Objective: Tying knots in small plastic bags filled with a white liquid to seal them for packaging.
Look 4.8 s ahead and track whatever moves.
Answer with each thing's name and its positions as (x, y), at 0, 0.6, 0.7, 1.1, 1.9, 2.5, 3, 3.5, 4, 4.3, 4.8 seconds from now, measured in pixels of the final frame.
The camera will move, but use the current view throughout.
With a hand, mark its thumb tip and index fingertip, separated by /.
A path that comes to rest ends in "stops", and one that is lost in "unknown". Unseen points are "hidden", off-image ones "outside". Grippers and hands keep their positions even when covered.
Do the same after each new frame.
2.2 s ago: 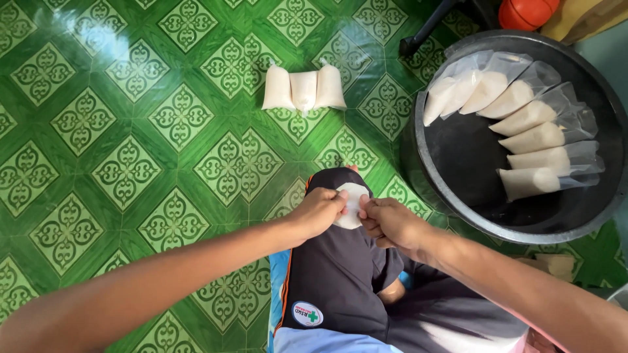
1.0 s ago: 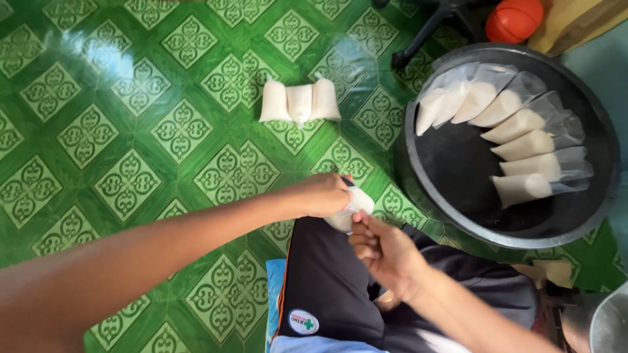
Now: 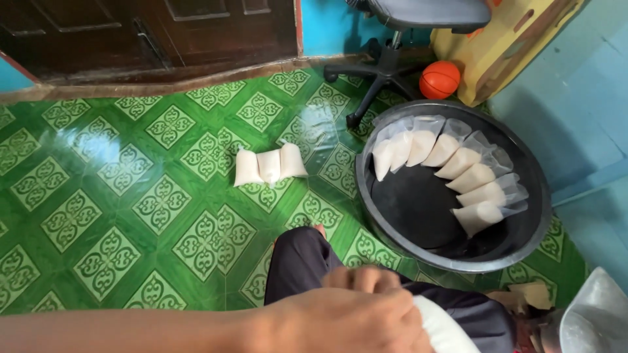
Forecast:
small plastic bag with white filling: (440, 329) (341, 301) (337, 294) (339, 284) (342, 276) (321, 255) (311, 248) (324, 227) (405, 291) (369, 332) (316, 244)
left hand: (380, 305)/(369, 313) (324, 295)/(326, 287) (322, 286)/(320, 279) (333, 265)/(319, 272) (333, 259)/(324, 279) (319, 251)/(317, 262) (307, 245)/(306, 255) (321, 225)/(314, 231) (377, 293)/(361, 289) (331, 322)/(320, 315) (306, 229)/(299, 238)
right hand: (364, 335)/(358, 329) (364, 275)/(342, 264) (361, 267)/(342, 257) (359, 255)/(365, 264) (352, 257)/(360, 268) (334, 243)/(334, 254) (317, 242)/(316, 251) (328, 235)/(323, 236) (343, 265)/(342, 259) (361, 269)/(352, 266) (330, 225)/(337, 229)

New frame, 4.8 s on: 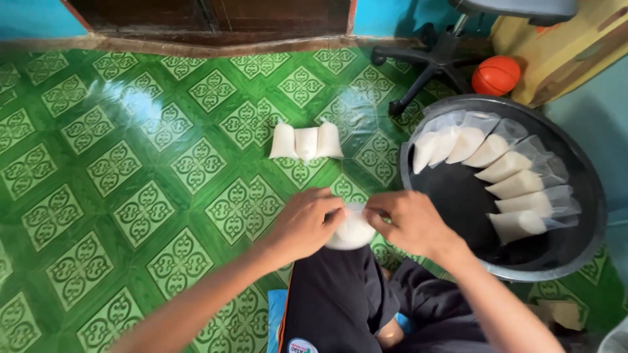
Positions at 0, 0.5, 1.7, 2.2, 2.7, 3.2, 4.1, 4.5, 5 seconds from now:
small plastic bag with white filling: (351, 228) (347, 237) (340, 241) (341, 237) (341, 238) (342, 232) (343, 231) (345, 233) (338, 237)
left hand: (344, 212)/(335, 219) (349, 231)/(341, 238) (333, 228)/(332, 243) (340, 230)/(337, 230) (339, 225)/(334, 224) (346, 219)/(343, 219) (345, 224)/(345, 215) (348, 226)/(346, 221) (344, 228)/(343, 225)
right hand: (369, 212)/(374, 217) (355, 229)/(359, 244) (361, 231)/(351, 244) (351, 234)/(343, 229) (350, 225)/(360, 212) (350, 223)/(347, 217) (352, 223)/(350, 220) (352, 230)/(354, 230) (347, 227)/(348, 228)

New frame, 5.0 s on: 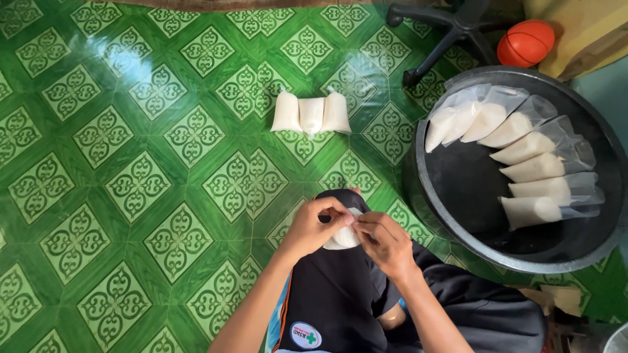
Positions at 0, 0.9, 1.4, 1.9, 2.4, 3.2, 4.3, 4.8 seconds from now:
small plastic bag with white filling: (343, 232) (347, 231) (345, 234) (347, 232) (351, 232) (354, 233) (351, 220) (345, 227)
left hand: (350, 222)/(349, 218) (339, 216)/(336, 214) (348, 229)/(341, 218) (349, 217)/(345, 230) (348, 219)/(333, 228) (353, 231)/(346, 221) (345, 206)/(350, 207) (346, 212)/(341, 218)
right hand: (354, 223)/(355, 224) (378, 233)/(373, 227) (360, 232)/(361, 228) (359, 225)/(358, 230) (364, 223)/(359, 230) (376, 239)/(369, 234) (370, 221)/(364, 221) (359, 226)/(364, 226)

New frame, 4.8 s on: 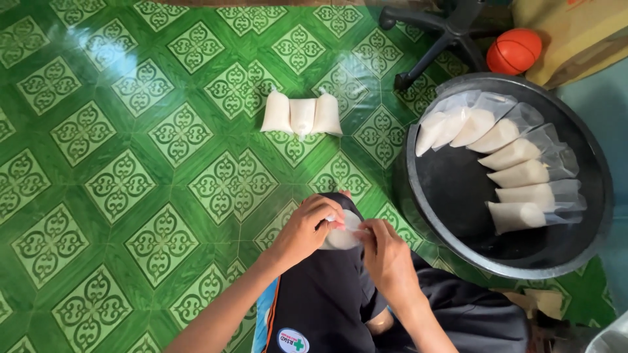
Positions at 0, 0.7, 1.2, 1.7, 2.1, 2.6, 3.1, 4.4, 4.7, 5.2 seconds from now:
small plastic bag with white filling: (342, 232) (351, 240) (353, 242) (352, 240) (351, 241) (352, 240) (346, 237) (351, 236) stops
left hand: (343, 217)/(338, 223) (361, 225)/(349, 208) (355, 230)/(359, 232) (353, 235)/(356, 219) (351, 230)/(348, 221) (350, 231)/(358, 218) (350, 226)/(350, 226) (349, 223)/(342, 221) (346, 222)/(339, 219) (365, 268)/(340, 220)
right hand: (356, 231)/(362, 231) (364, 223)/(359, 234) (359, 227)/(360, 224) (365, 229)/(361, 224) (371, 237)/(364, 229) (359, 239)/(364, 233) (360, 236)/(360, 231) (369, 241)/(362, 234) stops

